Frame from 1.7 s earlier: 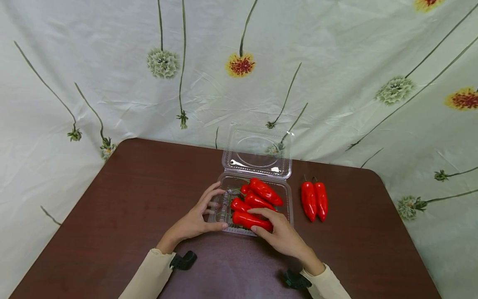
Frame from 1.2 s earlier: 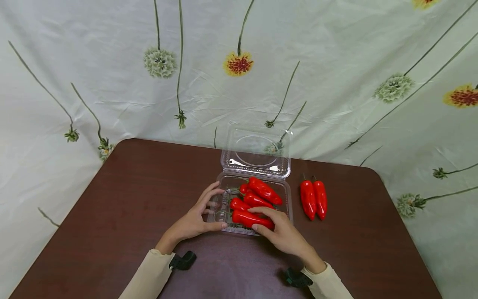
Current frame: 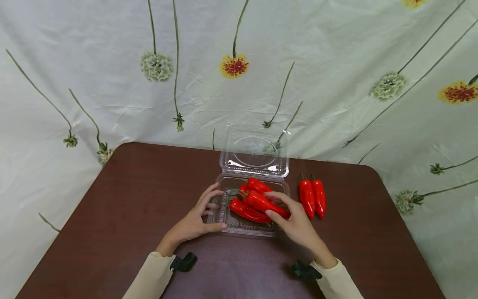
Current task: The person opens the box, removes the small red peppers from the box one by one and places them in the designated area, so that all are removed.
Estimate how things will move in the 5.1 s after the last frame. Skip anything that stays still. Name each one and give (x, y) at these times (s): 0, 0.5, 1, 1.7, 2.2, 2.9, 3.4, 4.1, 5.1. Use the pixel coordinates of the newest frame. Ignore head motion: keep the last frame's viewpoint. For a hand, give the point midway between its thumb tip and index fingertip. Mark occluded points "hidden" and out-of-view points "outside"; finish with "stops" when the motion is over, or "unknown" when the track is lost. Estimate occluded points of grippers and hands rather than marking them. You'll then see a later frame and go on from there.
small red pepper: (266, 205) (273, 198) (284, 191) (297, 186) (319, 181) (335, 189) (334, 194) (334, 196) (331, 198)
right hand: (256, 203) (263, 196) (273, 188) (284, 183) (306, 176) (322, 181) (322, 185) (323, 188) (322, 190)

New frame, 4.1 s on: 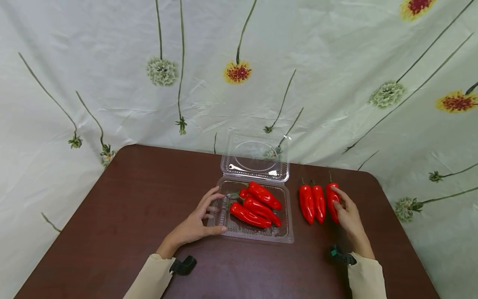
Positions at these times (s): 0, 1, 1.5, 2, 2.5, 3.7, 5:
right hand: (323, 193) (322, 195) (322, 196) (322, 197) (323, 196) (317, 189) (266, 202)

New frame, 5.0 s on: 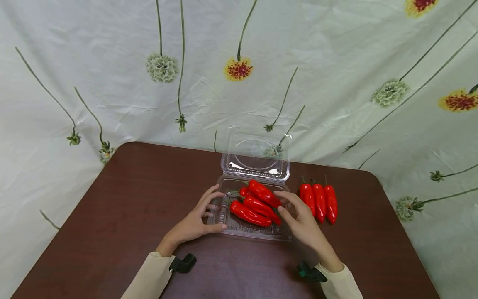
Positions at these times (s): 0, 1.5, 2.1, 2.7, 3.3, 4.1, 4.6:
small red pepper: (249, 214) (247, 215) (244, 219) (245, 218) (249, 214) (266, 203) (288, 198)
right hand: (266, 201) (232, 211) (229, 217) (228, 217) (229, 214) (248, 204) (270, 196)

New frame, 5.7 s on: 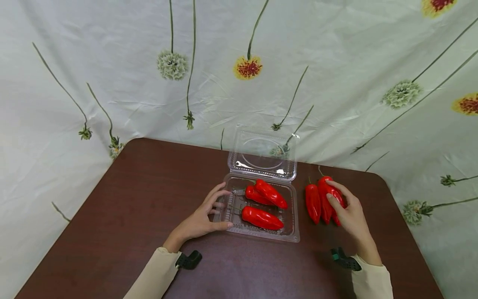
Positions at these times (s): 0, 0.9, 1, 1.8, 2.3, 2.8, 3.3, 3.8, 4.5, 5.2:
small red pepper: (332, 193) (349, 199) (351, 200) (351, 204) stops
right hand: (317, 188) (338, 192) (340, 193) (338, 198) (339, 198) (340, 199) (340, 199) (342, 199) (344, 199) (345, 194)

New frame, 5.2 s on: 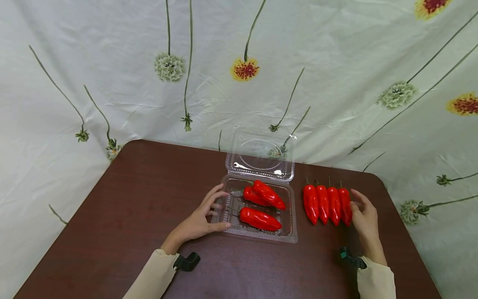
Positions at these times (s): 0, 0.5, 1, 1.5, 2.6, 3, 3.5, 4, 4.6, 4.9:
right hand: (342, 195) (334, 192) (321, 191) (302, 192) (263, 204) (250, 206) (241, 213) (239, 218) (237, 219) (236, 221)

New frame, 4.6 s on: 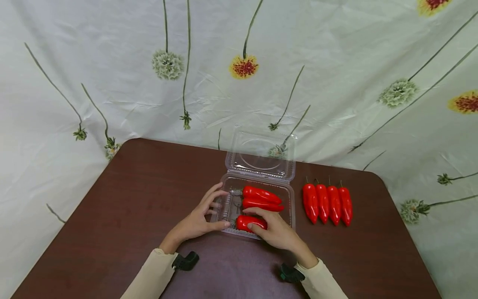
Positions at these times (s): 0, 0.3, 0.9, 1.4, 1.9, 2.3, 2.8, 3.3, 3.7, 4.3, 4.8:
small red pepper: (254, 224) (253, 224) (254, 223) (257, 219) (261, 212) (265, 213) (281, 213) (301, 223) (311, 231) (316, 244) (317, 250)
right hand: (236, 219) (235, 220) (234, 219) (237, 218) (243, 208) (247, 207) (262, 204) (279, 207) (291, 213) (297, 226) (298, 231)

